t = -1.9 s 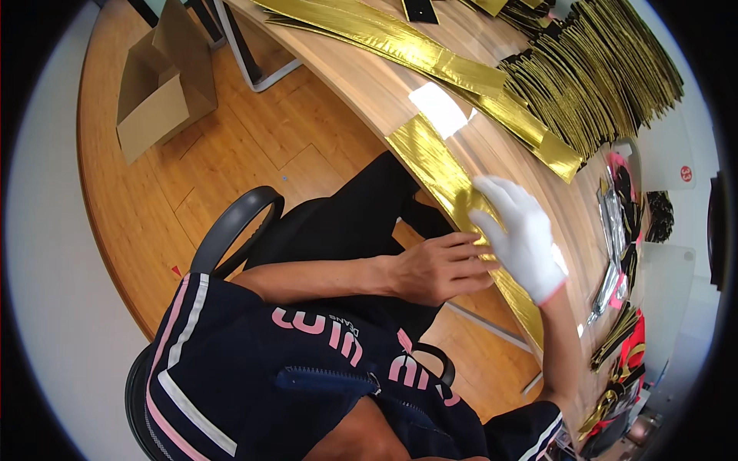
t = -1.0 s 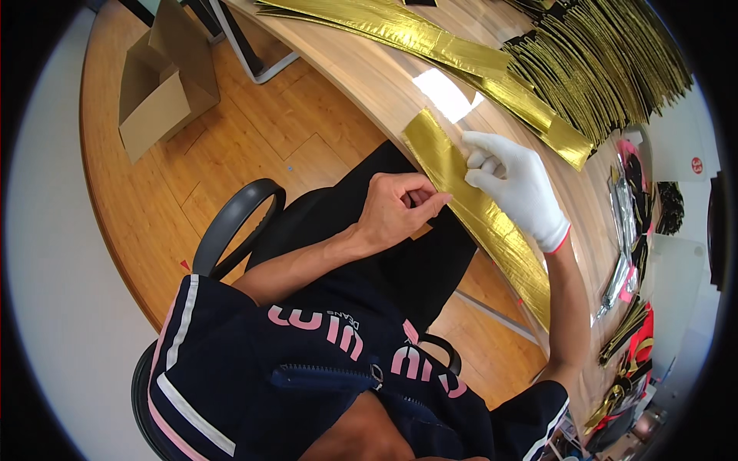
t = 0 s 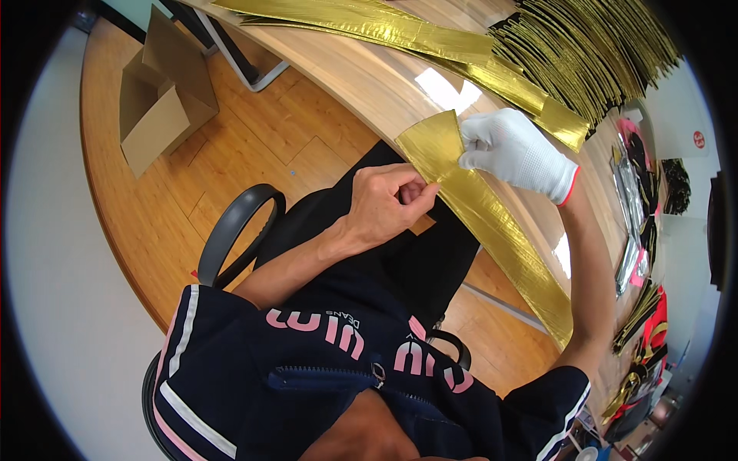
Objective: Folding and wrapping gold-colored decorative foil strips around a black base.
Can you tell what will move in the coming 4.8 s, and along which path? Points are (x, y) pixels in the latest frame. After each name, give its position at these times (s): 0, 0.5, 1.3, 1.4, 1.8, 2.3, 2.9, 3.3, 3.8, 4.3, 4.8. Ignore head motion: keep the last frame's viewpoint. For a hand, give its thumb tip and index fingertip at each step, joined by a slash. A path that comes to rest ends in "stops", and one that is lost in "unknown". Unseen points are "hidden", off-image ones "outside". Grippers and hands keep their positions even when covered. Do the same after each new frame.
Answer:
gold and black ribbon strip: (490, 222) (496, 227) (508, 246) (508, 249) (510, 251) (507, 251) (504, 250) (503, 249) (499, 252) (505, 239) (509, 237)
left hand: (436, 187)/(423, 192) (433, 185)/(419, 190) (418, 193)/(434, 186) (411, 194)/(433, 186) (414, 198)/(436, 186) (442, 218)/(470, 192) (445, 211)/(476, 181) (459, 211)/(498, 183) (454, 219)/(494, 196) (455, 229)/(485, 208) (462, 227)/(490, 211)
right hand: (470, 164)/(481, 154) (469, 161)/(468, 149) (476, 167)/(472, 162) (477, 167)/(473, 162) (476, 166)/(472, 162) (485, 167)/(475, 157) (513, 201)/(507, 185) (497, 258)/(521, 222) (477, 261)/(512, 220) (489, 269)/(507, 245) (495, 264)/(501, 252)

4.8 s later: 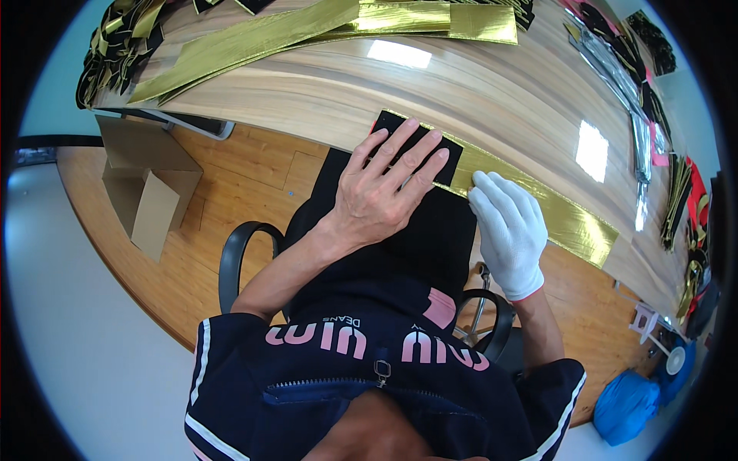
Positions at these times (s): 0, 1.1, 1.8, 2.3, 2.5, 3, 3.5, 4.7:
gold and black ribbon strip: (480, 171) (482, 174) (485, 173) (468, 169) (466, 166) (436, 149) (417, 149) (494, 187)
left hand: (424, 183)/(444, 153) (445, 204)/(453, 152) (432, 183)/(451, 149) (424, 180)/(451, 148) (423, 179)/(450, 146) (433, 188)/(443, 157) (433, 191)/(438, 176) (415, 183)/(442, 148)
right hand: (479, 205)/(476, 191) (482, 207)/(478, 198) (477, 209)/(475, 199) (459, 203)/(469, 160) (461, 203)/(468, 161) (419, 177)/(413, 123) (394, 157)/(398, 117) (571, 269)/(571, 254)

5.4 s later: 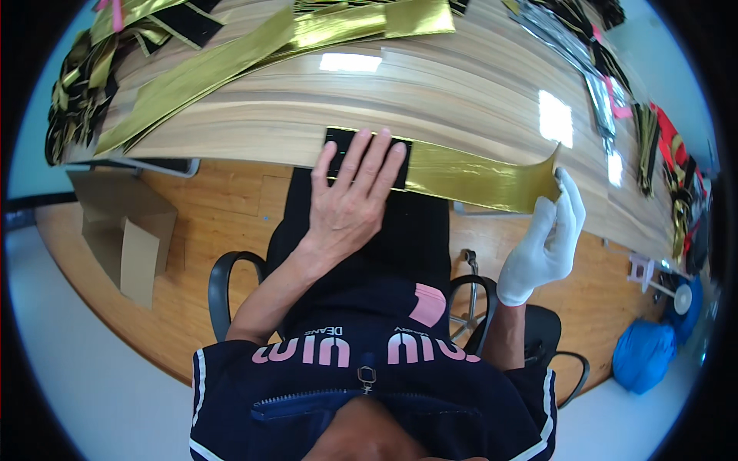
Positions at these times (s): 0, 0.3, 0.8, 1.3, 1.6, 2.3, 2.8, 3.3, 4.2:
gold and black ribbon strip: (444, 172) (411, 156) (394, 162) (398, 164) (406, 158) (402, 161) (404, 163) (410, 164) (420, 165)
left hand: (375, 185)/(398, 145) (377, 188)/(394, 148) (372, 190)/(378, 151) (369, 194)/(375, 150) (369, 198)/(396, 159) (361, 195)/(390, 159) (358, 197)/(391, 159) (357, 196)/(390, 159) (377, 198)/(406, 163)
right hand: (544, 200)/(552, 181) (428, 184)/(430, 167) (406, 192)/(406, 173) (411, 197)/(409, 175) (411, 196)/(412, 175) (388, 192)/(431, 139) (394, 190)/(440, 142) (407, 185)/(447, 142) (496, 160)/(504, 134)

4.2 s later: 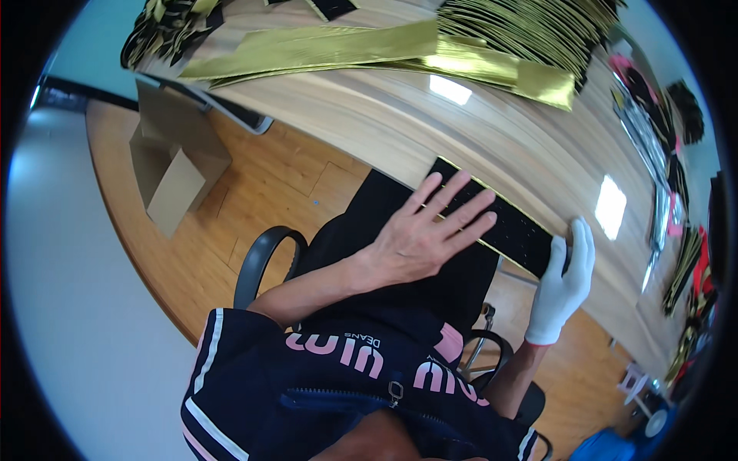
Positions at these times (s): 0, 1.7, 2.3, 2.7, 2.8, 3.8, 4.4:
gold and black ribbon strip: (499, 221) (487, 219) (487, 221) (491, 221) (492, 222) (538, 187) hidden
left hand: (451, 236)/(490, 216) (439, 226)/(486, 207) (440, 224)/(486, 207) (447, 222)/(488, 207) (446, 221)/(487, 208) (476, 257)/(502, 235) (481, 233)/(499, 210)
right hand: (563, 241)/(578, 221) (550, 260)/(581, 230) (543, 281)/(549, 267) (537, 278)/(543, 275) (535, 278)/(542, 273) (614, 232)/(613, 218) unknown

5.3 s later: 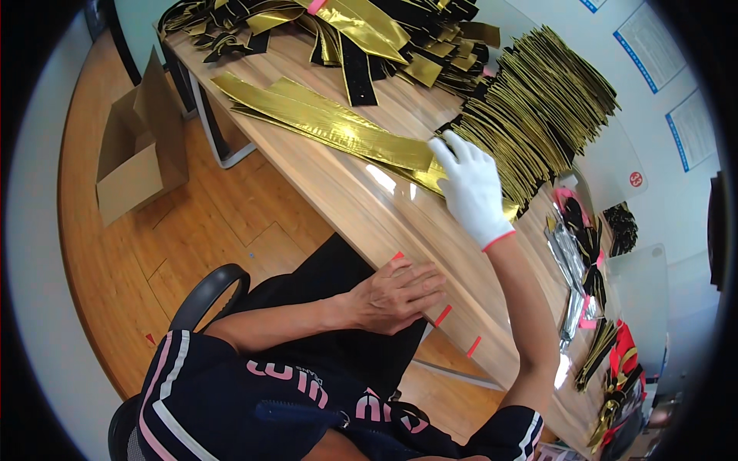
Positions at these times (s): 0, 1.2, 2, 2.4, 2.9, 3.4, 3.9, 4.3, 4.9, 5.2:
gold and black ribbon strip: (343, 127) (446, 304) (434, 293) (412, 266) (437, 296) (435, 292) (436, 296) (433, 291) (439, 302) (436, 301)
left hand: (420, 312)/(441, 296) (424, 334)/(447, 304) (377, 331)/(384, 229) (117, 226)/(121, 144) (295, 260)/(335, 157) (458, 434)/(487, 444) (379, 276)/(390, 255) (379, 255)/(384, 222) (383, 246)/(372, 198) (382, 263)/(380, 247)
right hand: (444, 177)/(439, 142) (527, 359)/(523, 337) (443, 322)/(444, 291) (444, 327)/(448, 294) (433, 327)/(444, 288) (436, 326)/(446, 288) (438, 329)/(446, 293) (434, 297)/(435, 260) (426, 266)/(426, 246) (421, 259)/(424, 250)

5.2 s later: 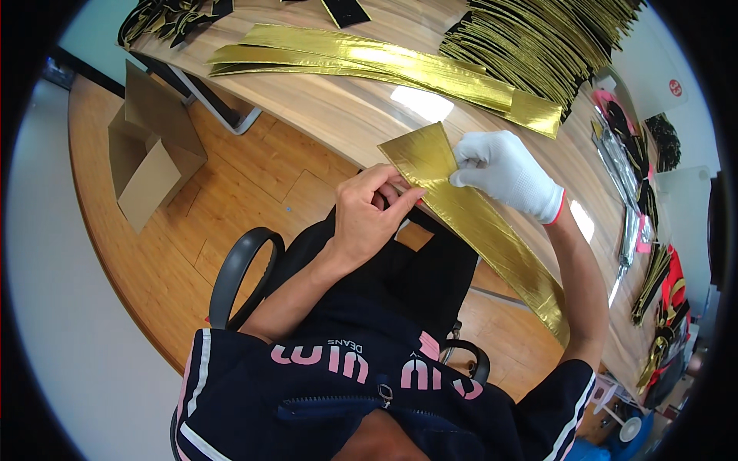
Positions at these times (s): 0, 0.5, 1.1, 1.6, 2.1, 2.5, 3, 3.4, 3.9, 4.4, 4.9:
gold and black ribbon strip: (484, 228) (486, 232) (489, 237) (493, 238) (496, 246) (501, 251) (504, 253) (501, 253) (500, 253) (501, 254) (483, 253)
left hand: (415, 193)/(409, 175) (419, 191)/(401, 194) (419, 192)/(416, 175) (416, 196)/(414, 171) (406, 201)/(423, 193) (403, 213)/(422, 193) (408, 224)/(433, 195) (418, 227)/(449, 200) (425, 223)/(459, 193) (438, 222)/(463, 191) (445, 232)/(463, 197)
right hand: (459, 181)/(462, 171) (453, 170)/(451, 159) (448, 170)/(447, 162) (449, 174)/(449, 164) (454, 167)/(452, 166) (460, 170)/(452, 169) (459, 169)/(449, 166) (472, 183)/(463, 167) (482, 202)/(479, 176) (487, 195)/(482, 178) (481, 230)/(478, 203)

